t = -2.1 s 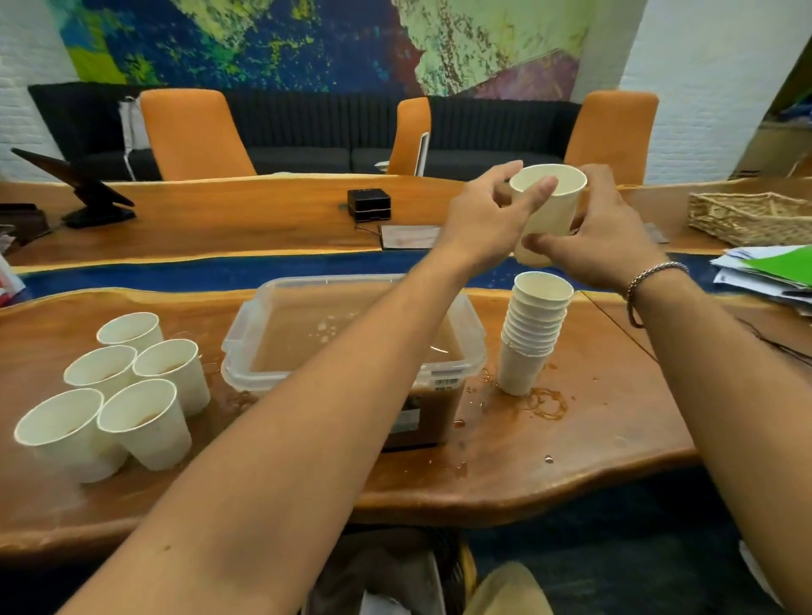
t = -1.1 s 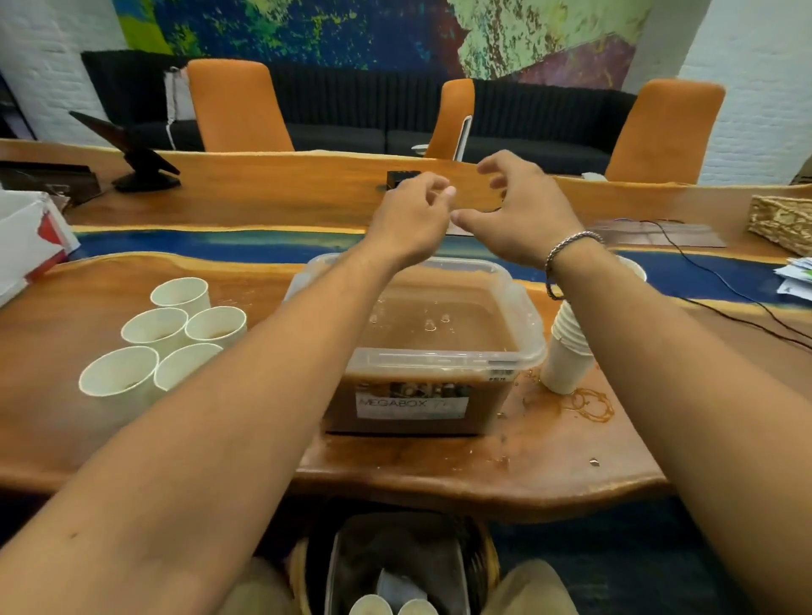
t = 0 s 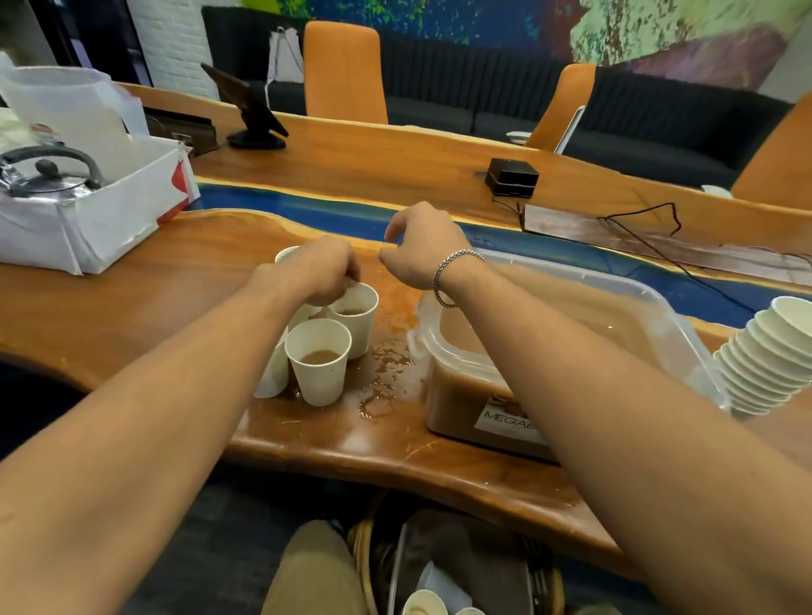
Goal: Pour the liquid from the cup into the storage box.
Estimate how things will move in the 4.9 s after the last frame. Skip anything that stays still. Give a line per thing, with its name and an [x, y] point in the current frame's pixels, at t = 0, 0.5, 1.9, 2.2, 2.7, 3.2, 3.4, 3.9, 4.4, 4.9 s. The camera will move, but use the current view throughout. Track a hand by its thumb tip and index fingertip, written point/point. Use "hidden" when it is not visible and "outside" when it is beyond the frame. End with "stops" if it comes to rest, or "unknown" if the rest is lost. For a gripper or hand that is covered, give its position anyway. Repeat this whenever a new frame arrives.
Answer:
white paper cup: [354, 317] [378, 239] [610, 263] [605, 268] [597, 273] stops
left hand: [344, 277]/[355, 283] [367, 192]/[376, 196] [518, 237]/[517, 254] [523, 236]/[521, 257] [525, 234]/[525, 257] [525, 236]/[520, 260] stops
right hand: [389, 251]/[389, 245] [445, 240]/[432, 219] [577, 301]/[612, 240] [577, 307]/[607, 248] [575, 311]/[600, 254] [574, 313]/[600, 255] [578, 314]/[601, 254] [586, 310]/[607, 249] stops

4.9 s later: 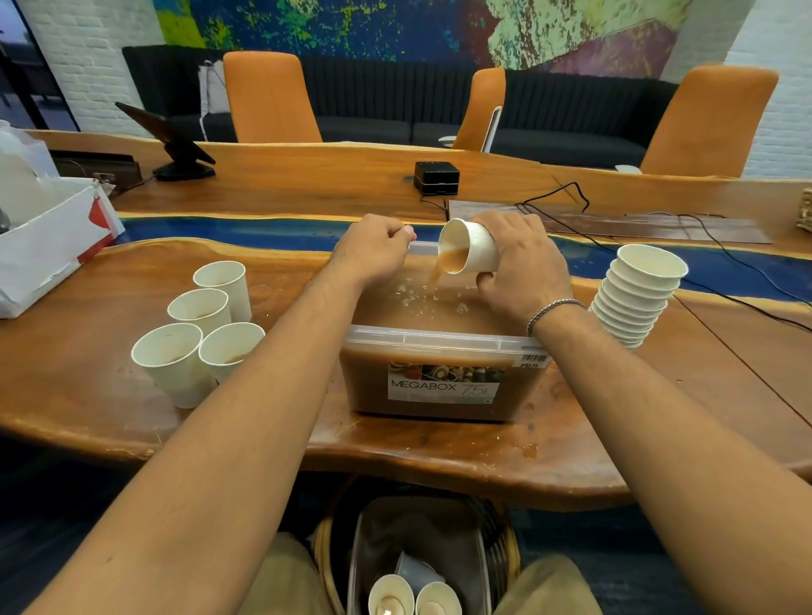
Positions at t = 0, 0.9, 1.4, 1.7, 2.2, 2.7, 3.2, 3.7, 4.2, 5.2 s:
white paper cup: [469, 249] [468, 248] [467, 248] [469, 237] [509, 191] [658, 177] [687, 219] [647, 265] stops
white paper cup: [232, 349] [232, 349] [232, 349] [232, 349] [232, 349] [232, 349] [232, 349] [232, 349] [232, 349] [245, 326]
left hand: [410, 226]/[418, 241] [408, 217]/[417, 238] [409, 222]/[417, 239] [408, 223]/[417, 239] [454, 164]/[476, 199] [610, 127]/[613, 144] [653, 172]/[653, 175] [603, 175]/[610, 204] [309, 235]/[324, 233] [253, 280]/[257, 288]
right hand: [473, 277]/[475, 220] [476, 272]/[473, 217] [478, 271]/[470, 217] [486, 267]/[476, 207] [478, 216]/[541, 152] [618, 206]/[669, 145] [648, 240]/[690, 172] [602, 201]/[639, 163] [325, 226]/[353, 194] [216, 346]/[260, 320]

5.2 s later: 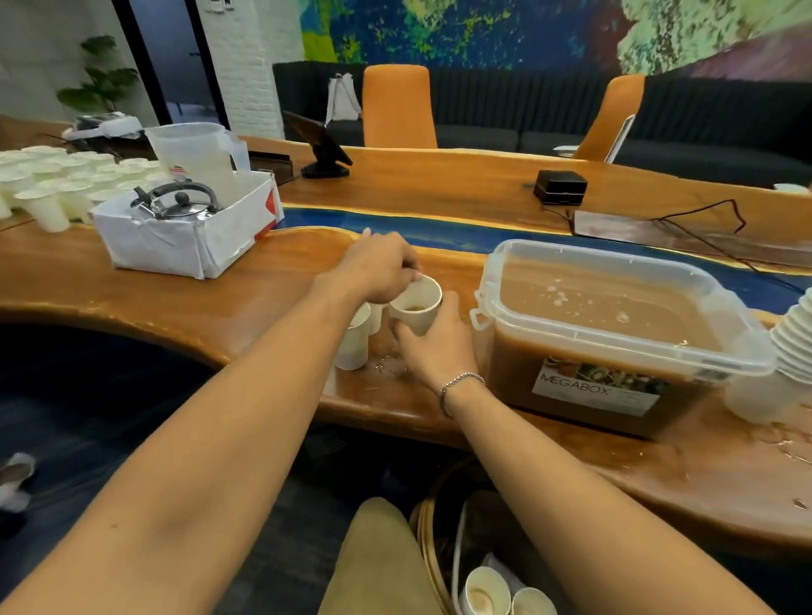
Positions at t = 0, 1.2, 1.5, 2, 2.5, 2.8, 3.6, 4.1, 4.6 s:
white paper cup: [416, 306] [682, 237] [681, 246] [676, 254] [668, 258] [667, 260] [662, 259] [656, 263] [653, 266]
left hand: [419, 267]/[420, 275] [579, 229]/[577, 234] [573, 240]/[564, 238] [578, 235]/[565, 239] stops
right hand: [390, 319]/[425, 302] [644, 272]/[685, 221] [650, 286]/[685, 230] [650, 293]/[678, 233] [649, 298]/[675, 230] [649, 298]/[677, 232] [653, 297]/[672, 232] [651, 297]/[667, 231] [656, 296]/[662, 232]

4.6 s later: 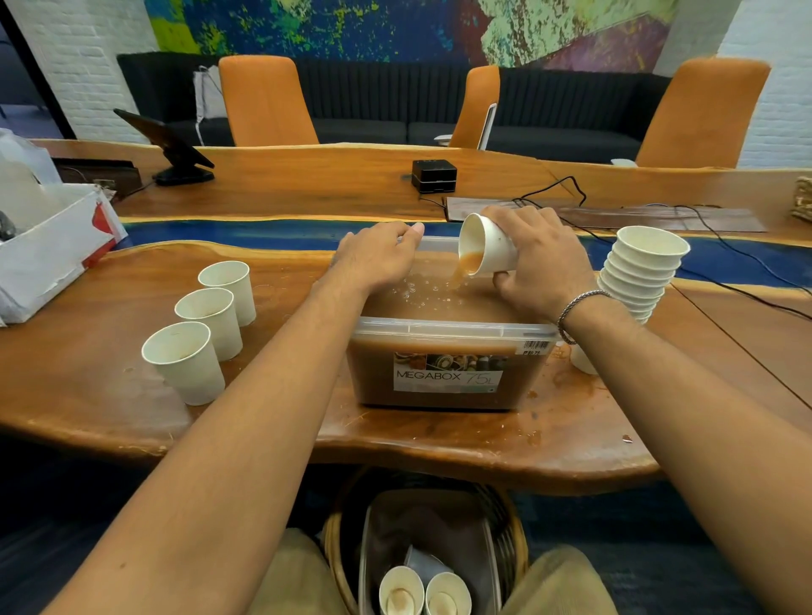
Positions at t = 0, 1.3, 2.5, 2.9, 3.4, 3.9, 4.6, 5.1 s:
white paper cup: [488, 246] [473, 231] [687, 172] [650, 244] stops
white paper cup: [228, 289] [228, 289] [228, 289] [228, 289] [228, 289] [228, 289] [240, 265] [354, 176]
left hand: [417, 222]/[411, 234] [416, 216]/[412, 229] [674, 140]/[648, 119] [657, 175]/[633, 164] [383, 148]/[400, 165] [196, 254]/[201, 270] [205, 252]/[201, 247] [311, 138]/[315, 145]
right hand: [493, 275]/[488, 213] [484, 260]/[470, 197] [654, 182]/[725, 115] [637, 220]/[687, 163] [386, 152]/[403, 135] [220, 263]/[228, 242] [254, 241]/[251, 244] [317, 186]/[349, 148]

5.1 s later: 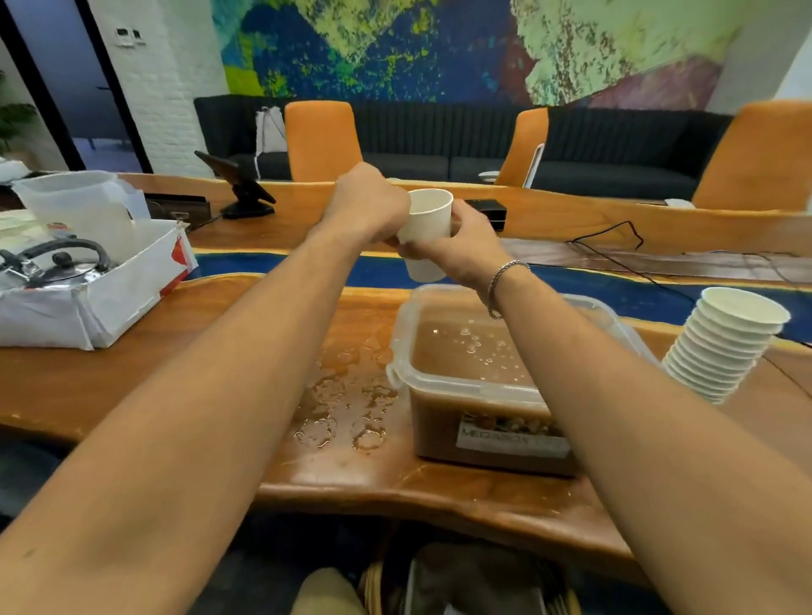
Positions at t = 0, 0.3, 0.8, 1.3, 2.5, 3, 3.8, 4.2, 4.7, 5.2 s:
white paper cup: [426, 232] [520, 258] [547, 272] [541, 291] [539, 297] [539, 298] [538, 298] [537, 299] [537, 297] [534, 292]
left hand: [388, 196]/[391, 202] [464, 199]/[463, 246] [464, 255]/[462, 282] [469, 256]/[466, 281] stops
right hand: [394, 244]/[423, 206] [494, 275]/[521, 228] [527, 307]/[553, 248] [530, 328]/[547, 267] [534, 330]/[544, 268] [536, 328]/[545, 267] [538, 327]/[542, 265] [539, 326]/[540, 265] [539, 322]/[537, 264] [544, 320]/[534, 261]

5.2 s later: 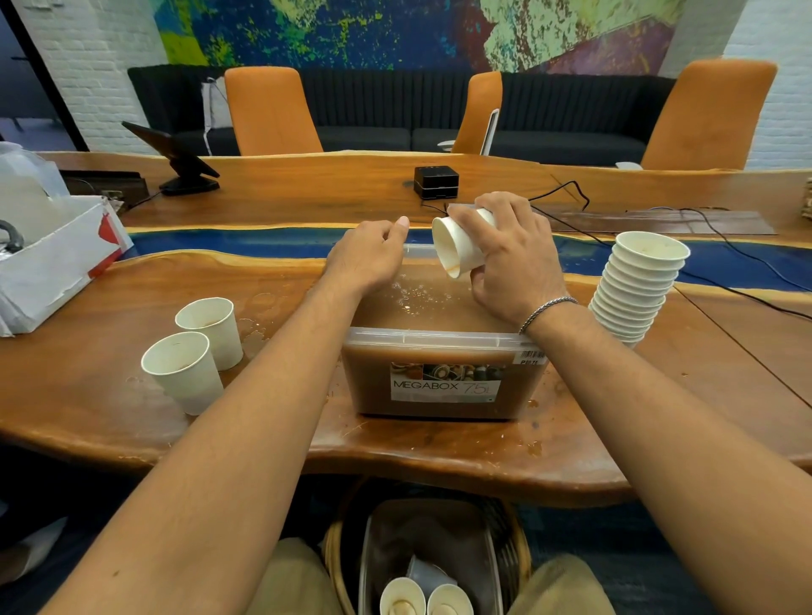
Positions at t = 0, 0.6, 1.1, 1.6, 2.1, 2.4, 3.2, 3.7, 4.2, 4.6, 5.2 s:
white paper cup: [462, 243] [501, 180] [675, 168] [651, 248] stops
white paper cup: [212, 330] [212, 330] [212, 330] [212, 330] [212, 330] [212, 330] [254, 252] [381, 187] [485, 214] [477, 228] [472, 239]
left hand: [402, 214]/[403, 242] [464, 154]/[484, 187] [657, 123]/[638, 115] [641, 176]/[623, 171] [360, 173]/[372, 184] [206, 261]/[220, 274] [224, 224]/[226, 225] [351, 134]/[351, 156] [406, 208]/[409, 234] [400, 218]/[402, 243] [402, 217]/[403, 243]
right hand: [472, 271]/[459, 211] [468, 211]/[512, 161] [640, 178]/[702, 112] [625, 215]/[680, 154] [364, 190]/[384, 159] [218, 270]/[227, 237] [243, 272]/[276, 204] [352, 209]/[376, 161] [463, 250]/[488, 198] [463, 263]/[484, 209] [464, 276]/[475, 214]

